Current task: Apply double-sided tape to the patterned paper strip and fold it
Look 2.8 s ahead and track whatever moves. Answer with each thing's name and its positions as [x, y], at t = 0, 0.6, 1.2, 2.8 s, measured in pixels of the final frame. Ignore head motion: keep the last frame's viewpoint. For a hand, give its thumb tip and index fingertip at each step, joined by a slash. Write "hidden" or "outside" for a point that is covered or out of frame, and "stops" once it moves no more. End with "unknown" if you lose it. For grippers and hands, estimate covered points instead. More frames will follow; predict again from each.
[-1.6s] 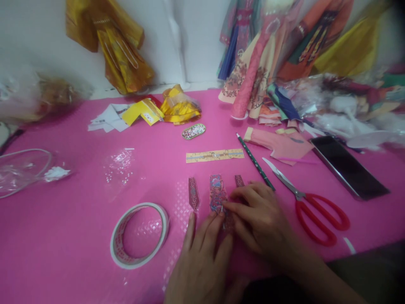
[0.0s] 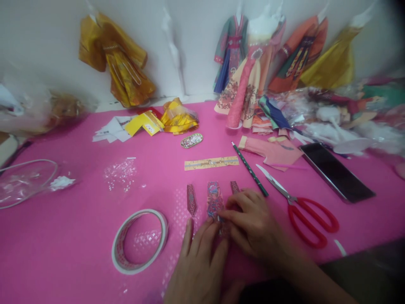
white double-sided tape roll: [140, 241] [140, 241] [140, 241] [183, 291]
red-handled scissors: [298, 205] [298, 205] [298, 205] [305, 216]
left hand: [233, 268]/[228, 233] [229, 271]/[230, 234] [219, 274]/[224, 261] outside
right hand: [230, 216]/[218, 216] [227, 216]/[220, 210] [266, 202]/[261, 196] [298, 223]/[294, 203]

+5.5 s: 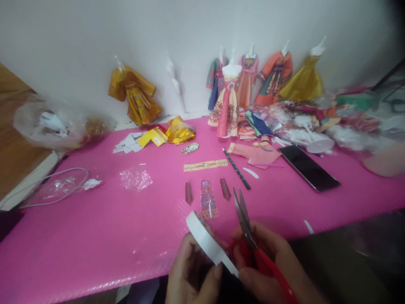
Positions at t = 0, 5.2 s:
white double-sided tape roll: [209, 242] [165, 241]
red-handled scissors: [255, 247] [237, 267]
left hand: [222, 258]/[215, 233] [187, 244]/[180, 242]
right hand: [229, 274]/[231, 248] [239, 303]/[229, 270]

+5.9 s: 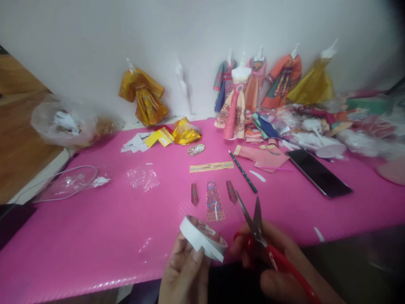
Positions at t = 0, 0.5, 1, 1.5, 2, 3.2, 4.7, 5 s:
white double-sided tape roll: [204, 239] [224, 247] [229, 273] [197, 239] [197, 238] [198, 236] [158, 213] [158, 213]
red-handled scissors: [266, 247] [253, 262] [268, 270] [258, 253] [252, 267] [251, 266] [249, 258] [249, 258]
left hand: [202, 239]/[202, 222] [212, 237]/[220, 225] unknown
right hand: [259, 290]/[239, 241] [236, 277]/[235, 244] [255, 275]/[250, 251] [254, 279]/[241, 245] [246, 288]/[229, 251] [247, 289]/[229, 251] [264, 264]/[251, 265] [267, 266]/[251, 267]

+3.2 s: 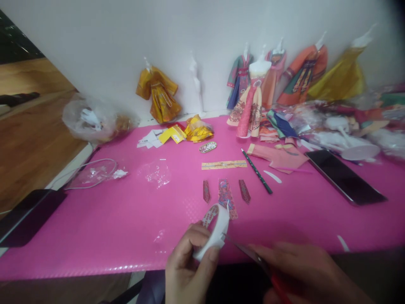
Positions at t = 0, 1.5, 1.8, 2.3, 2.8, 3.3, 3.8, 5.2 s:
white double-sided tape roll: [212, 231] [171, 206] stops
red-handled scissors: [267, 266] [264, 258] [263, 258] [295, 212] [294, 198] stops
small snippet of white tape: [223, 237] [222, 235] [221, 236] [222, 225] [230, 230] hidden hidden [231, 212]
left hand: [214, 241]/[211, 256] [216, 230]/[220, 245] [218, 233]/[222, 245] [216, 229]/[222, 232] [228, 233]/[226, 237] [236, 235]/[234, 236] [234, 232]/[236, 235] [226, 227]/[232, 217]
right hand: [261, 288]/[243, 249] [279, 266]/[265, 266] [282, 269]/[266, 267] [298, 223]/[294, 205] [295, 203]/[295, 199] [248, 226]/[246, 231] [244, 224]/[243, 230] [237, 216]/[236, 218]

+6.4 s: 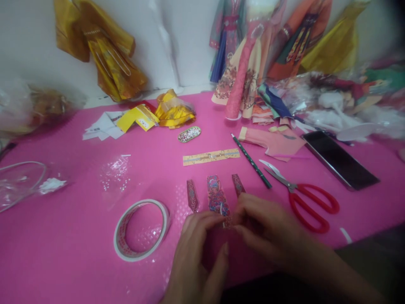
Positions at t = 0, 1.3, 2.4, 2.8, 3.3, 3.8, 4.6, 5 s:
small snippet of white tape: [229, 223] hidden [223, 204] stops
left hand: [220, 241]/[228, 226] [231, 250]/[239, 230] [230, 251]/[238, 230] [230, 250]/[239, 230] [234, 248]/[239, 230] [237, 248]/[240, 230] [232, 248]/[239, 231] [232, 250]/[239, 231]

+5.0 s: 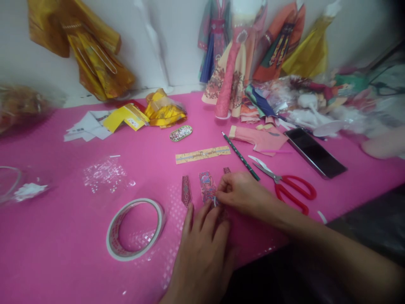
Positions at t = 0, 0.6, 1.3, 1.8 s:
right hand: [222, 195]/[224, 199] [229, 188]/[224, 191] [233, 198]/[216, 193] [229, 206]/[214, 200]

